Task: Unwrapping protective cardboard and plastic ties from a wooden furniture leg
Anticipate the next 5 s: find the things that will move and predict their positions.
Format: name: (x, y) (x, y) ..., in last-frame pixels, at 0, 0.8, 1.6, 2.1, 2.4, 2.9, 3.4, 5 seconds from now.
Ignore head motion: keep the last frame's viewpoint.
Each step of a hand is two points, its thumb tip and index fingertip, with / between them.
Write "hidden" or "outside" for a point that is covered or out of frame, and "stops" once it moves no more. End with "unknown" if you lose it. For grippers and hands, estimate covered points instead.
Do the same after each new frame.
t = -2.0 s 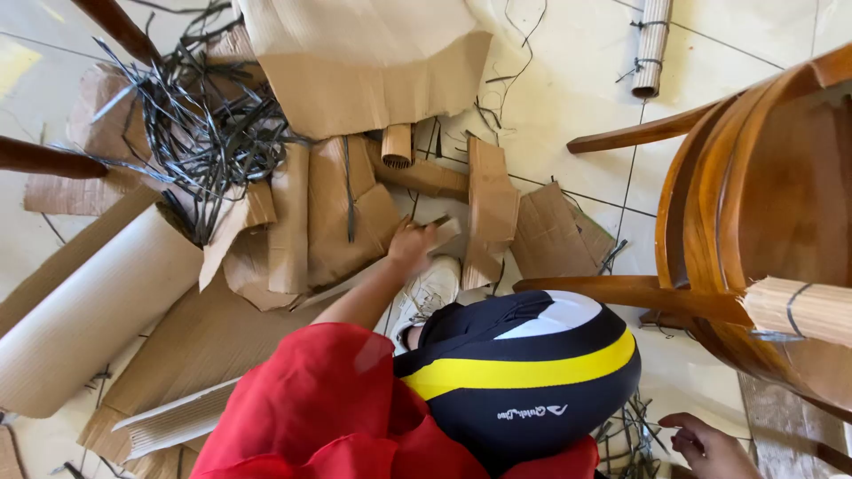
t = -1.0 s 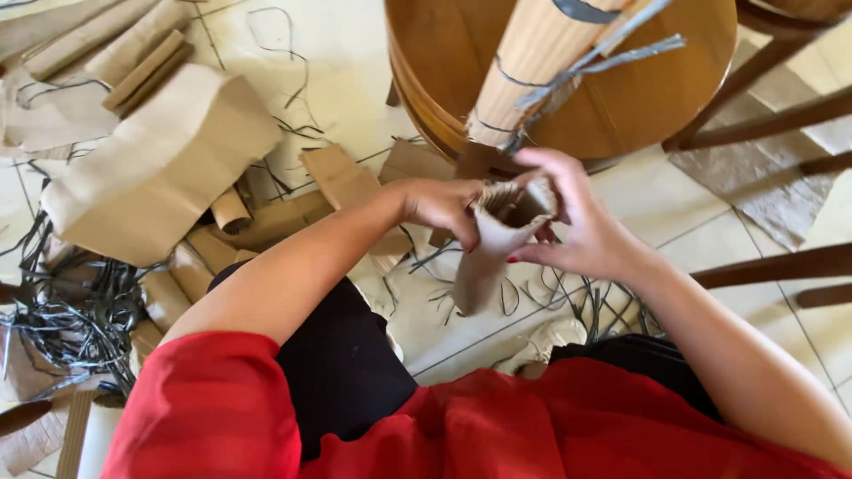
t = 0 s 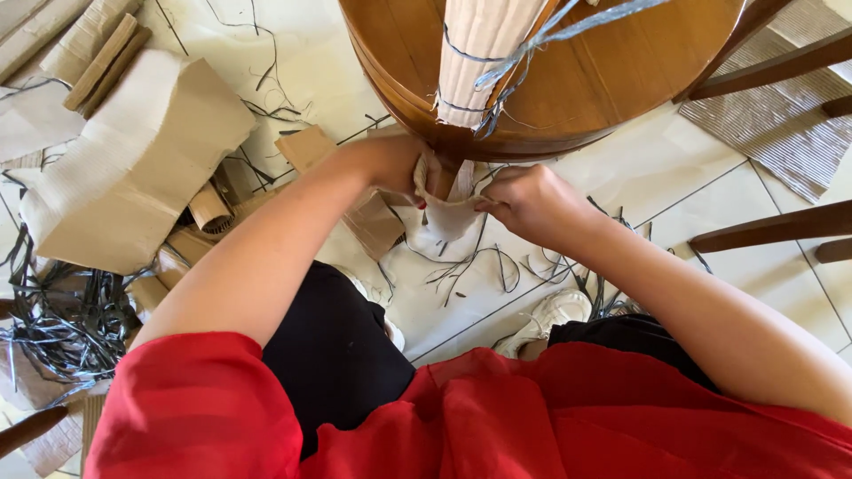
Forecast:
curled corrugated cardboard sleeve: (447, 216) (437, 204) (442, 213) (445, 207) (444, 204) (443, 202) (444, 202) (438, 186)
left hand: (419, 213)/(429, 199) (419, 185)/(405, 159) (468, 197)/(442, 173) (469, 198)/(449, 176) (454, 200)/(448, 171) (442, 200)/(438, 161) (443, 202)/(422, 171) (402, 202)/(399, 190)
right hand: (482, 207)/(491, 207) (471, 198)/(506, 193) (461, 189)/(463, 203) (458, 193)/(460, 181) (452, 194)/(461, 188) (482, 187)/(478, 189) (473, 171)/(480, 177) (498, 200)/(505, 201)

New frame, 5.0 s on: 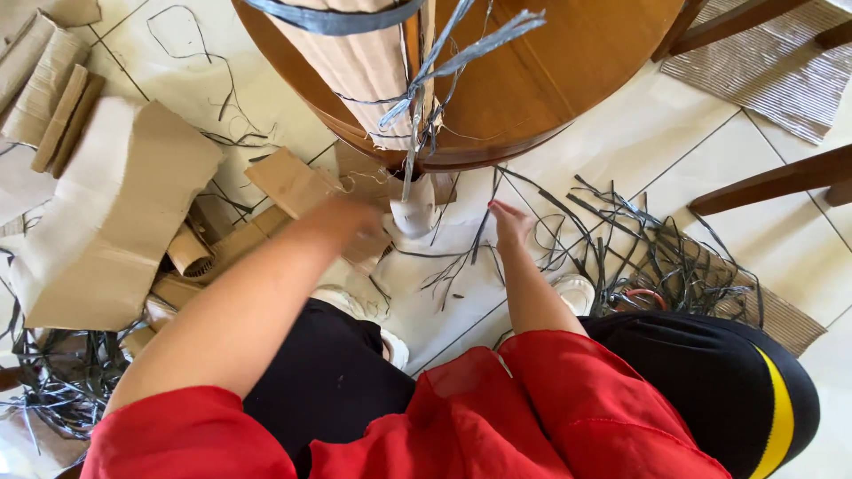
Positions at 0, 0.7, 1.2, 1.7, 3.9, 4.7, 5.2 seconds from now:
curled corrugated cardboard sleeve: (414, 206) (420, 206) (415, 205) (411, 207) (400, 231) stops
dark plastic tie strand: hidden hidden hidden hidden hidden (312, 172) (366, 268)
left hand: (377, 233)/(375, 218) (377, 218)/(371, 207) (387, 205)/(385, 197) (377, 198)/(379, 198) (391, 188)/(380, 174) (343, 215)/(343, 206) (368, 234)/(374, 244)
right hand: (488, 202)/(497, 201) (470, 223)/(485, 202) (486, 208)/(489, 200) (491, 213)/(495, 201) (442, 150)/(449, 143) (437, 191)/(442, 189) (416, 230)/(415, 234)

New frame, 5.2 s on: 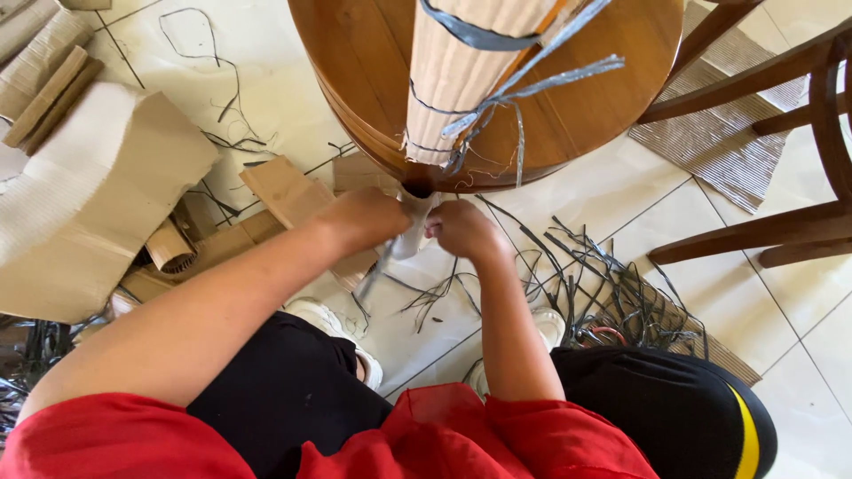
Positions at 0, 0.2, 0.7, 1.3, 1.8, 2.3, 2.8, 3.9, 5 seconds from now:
dark plastic tie strand: (385, 255) (415, 241) (426, 214) (432, 217) (430, 219) (419, 217) (418, 221) (417, 233) (417, 240)
left hand: (401, 220)/(400, 232) (415, 220)/(414, 226) (413, 217)/(405, 221) (413, 222)/(404, 222) (410, 218)/(395, 217) (403, 222)/(390, 219) (397, 239)/(391, 232) (404, 243)/(398, 241) (396, 245)/(394, 245)
right hand: (433, 228)/(429, 232) (438, 238)/(437, 239) (420, 238)/(426, 247) (437, 228)/(429, 216) (436, 236)/(434, 229) (426, 222)/(424, 225) (427, 227)/(414, 221) (427, 225)/(428, 231) (434, 233)/(431, 237)

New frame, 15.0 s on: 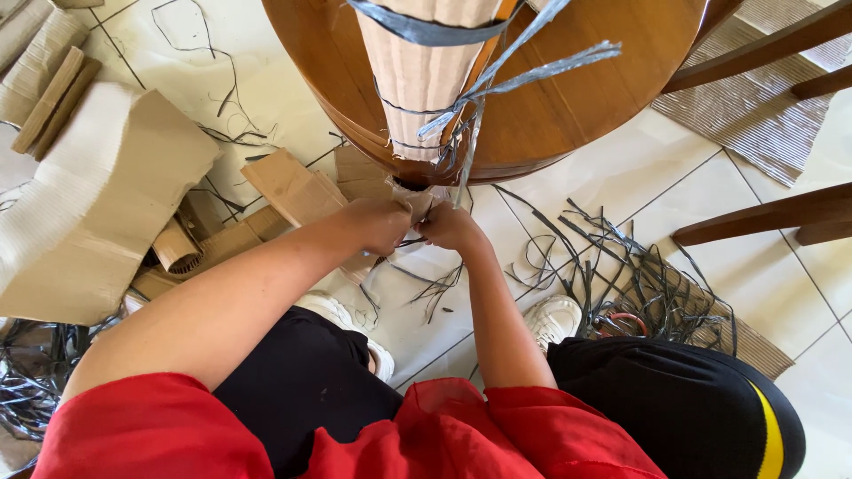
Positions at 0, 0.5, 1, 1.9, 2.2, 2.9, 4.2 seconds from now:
dark plastic tie strand: (411, 239) (414, 234) (430, 216) (427, 237) (428, 226) (430, 227) (412, 196)
left hand: (388, 242)/(389, 245) (383, 238)/(379, 235) (384, 238)/(379, 239) (404, 225)/(407, 224) (404, 228)/(400, 225) (406, 211)/(406, 221) (357, 179)/(356, 189)
right hand: (416, 227)/(428, 239) (421, 225)/(430, 236) (435, 225)/(428, 236) (440, 231)/(437, 234) (447, 214)/(440, 221) (434, 235)/(427, 227) (441, 224)/(435, 225)

